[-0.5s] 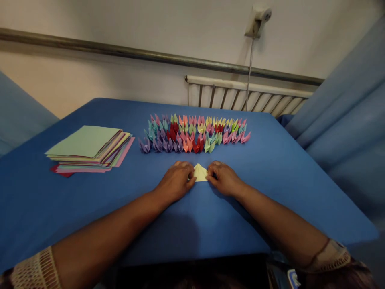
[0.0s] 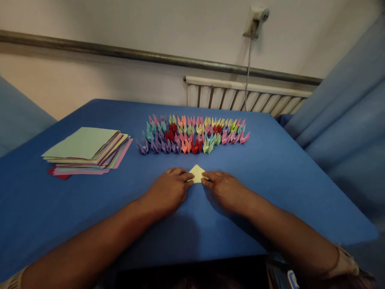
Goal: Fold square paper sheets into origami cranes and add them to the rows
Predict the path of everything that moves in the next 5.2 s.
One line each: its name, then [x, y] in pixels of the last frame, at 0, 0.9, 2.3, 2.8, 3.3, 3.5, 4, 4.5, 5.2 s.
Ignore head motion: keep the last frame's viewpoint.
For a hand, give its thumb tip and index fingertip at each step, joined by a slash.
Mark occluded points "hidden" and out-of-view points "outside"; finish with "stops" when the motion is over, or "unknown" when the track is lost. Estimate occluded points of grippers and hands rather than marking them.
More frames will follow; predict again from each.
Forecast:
pale yellow origami paper: [197, 174] [200, 174] [199, 173] [194, 167] [201, 166] [200, 179] [202, 177] [203, 178] [202, 170]
left hand: [191, 189]/[196, 187] [198, 180]/[199, 180] [200, 181]/[204, 160] [202, 170]/[198, 164] [198, 167]/[193, 159] [201, 173]/[198, 164] [201, 172]/[197, 169] [204, 177]/[206, 174] [203, 177]/[204, 170]
right hand: [210, 189]/[200, 184] [203, 179]/[204, 171] [206, 181]/[208, 179] [198, 178]/[201, 173] [205, 173]/[210, 173] [205, 176]/[206, 175] [204, 169]/[207, 174] [204, 174]/[207, 176] [206, 166]/[209, 172]

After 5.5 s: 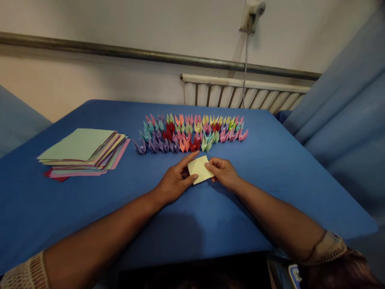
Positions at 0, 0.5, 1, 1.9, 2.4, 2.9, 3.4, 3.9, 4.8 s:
pale yellow origami paper: [200, 169] [195, 163] [196, 162] [200, 168] [199, 166] [198, 170] [195, 170] [197, 173] [197, 169]
left hand: [200, 177]/[201, 157] [195, 166]/[193, 155] [195, 166]/[193, 156] [204, 177]/[201, 163] [199, 169]/[197, 160] [195, 170]/[195, 163] [191, 166]/[188, 167] [194, 168]/[193, 168] [189, 160]/[192, 156]
right hand: [204, 165]/[208, 171] [207, 164]/[203, 164] [206, 165]/[204, 167] [200, 173]/[204, 170] [203, 167]/[202, 165] [203, 176]/[198, 165] [204, 170]/[201, 156] [203, 172]/[199, 157] [206, 167]/[200, 160]

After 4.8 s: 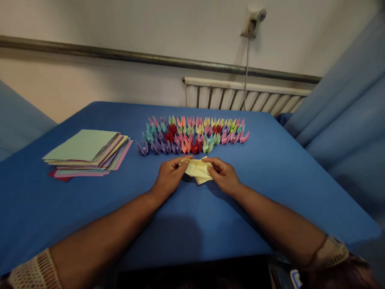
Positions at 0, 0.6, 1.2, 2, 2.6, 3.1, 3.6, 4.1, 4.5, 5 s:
left hand: [191, 161]/[193, 158] [196, 168]/[191, 165] [196, 165]/[189, 166] [200, 167]/[197, 163] [199, 163]/[195, 159] [199, 164]/[200, 166] [201, 170]/[203, 171] [196, 167]/[200, 172] [202, 179]/[203, 173] [199, 169]/[199, 170]
right hand: [207, 169]/[201, 162] [206, 174]/[201, 173] [210, 164]/[207, 157] [207, 162]/[205, 170] [205, 166]/[207, 164] [207, 168]/[202, 166] [205, 168]/[205, 169] [205, 169]/[204, 169] [202, 172]/[206, 170] [203, 171]/[206, 172]

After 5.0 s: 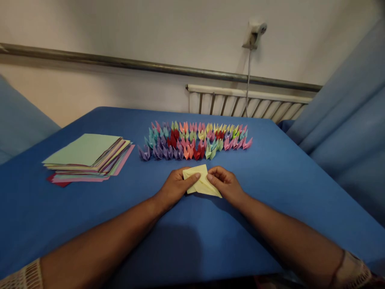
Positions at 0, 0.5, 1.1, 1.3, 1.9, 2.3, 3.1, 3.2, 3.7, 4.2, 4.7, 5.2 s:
pale yellow origami paper: [200, 181] [201, 184] [194, 175] [189, 169] [191, 170] [194, 182] [200, 183] [200, 182] [200, 183] [200, 182] [205, 179] [205, 179]
left hand: [203, 175]/[202, 177] [196, 168]/[199, 179] [200, 172]/[198, 172] [194, 165]/[192, 166] [194, 166]/[192, 165] [195, 185]/[194, 182] [204, 185]/[203, 180] [205, 185]/[202, 180] [201, 180]/[198, 183] [205, 181]/[201, 182] [206, 178]/[203, 182] [206, 179]/[203, 182]
right hand: [206, 177]/[209, 179] [204, 180]/[209, 184] [202, 181]/[205, 187] [202, 180]/[204, 186] [203, 179]/[204, 183] [205, 178]/[212, 181] [220, 189]/[210, 181] [220, 190]/[210, 182] [222, 191]/[211, 181] stops

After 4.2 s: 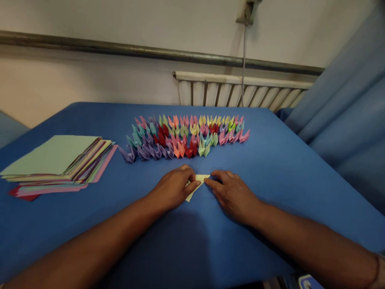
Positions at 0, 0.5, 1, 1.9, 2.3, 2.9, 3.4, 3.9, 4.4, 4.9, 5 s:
pale yellow origami paper: [194, 184] [199, 180] [200, 180] [197, 182] [194, 184] [187, 186] [188, 184] [188, 179] [185, 172] [188, 180] [188, 182]
left hand: [199, 183]/[195, 183] [200, 178]/[197, 183] [200, 179]/[197, 182] [196, 180]/[197, 182] [190, 185]/[194, 186] [181, 203]/[189, 196] [188, 196]/[186, 197] [189, 194]/[191, 188] [187, 180]/[179, 177] [190, 180]/[187, 172] [189, 179]/[185, 172]
right hand: [214, 189]/[205, 181] [219, 190]/[206, 180] [217, 188]/[206, 178] [207, 195]/[211, 172] [208, 195]/[207, 173] [200, 202]/[193, 182] [192, 205]/[187, 182] [192, 189]/[188, 185] [192, 185]/[192, 177] [193, 185]/[195, 181] [194, 185]/[196, 181]

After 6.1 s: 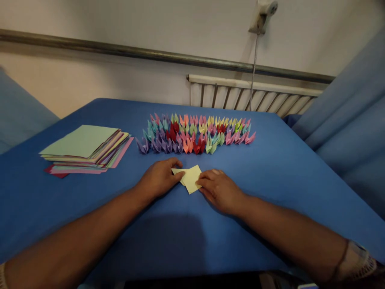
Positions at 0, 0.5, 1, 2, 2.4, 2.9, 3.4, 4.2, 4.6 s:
left hand: [183, 172]/[183, 169] [183, 198]/[194, 199] unknown
right hand: [201, 187]/[197, 184] [202, 192]/[196, 189] [204, 192]/[199, 184] [204, 182]/[206, 184] [206, 185]/[201, 184] [206, 188]/[204, 188] [204, 182]/[203, 172] [204, 183]/[203, 182] [203, 185]/[201, 184]

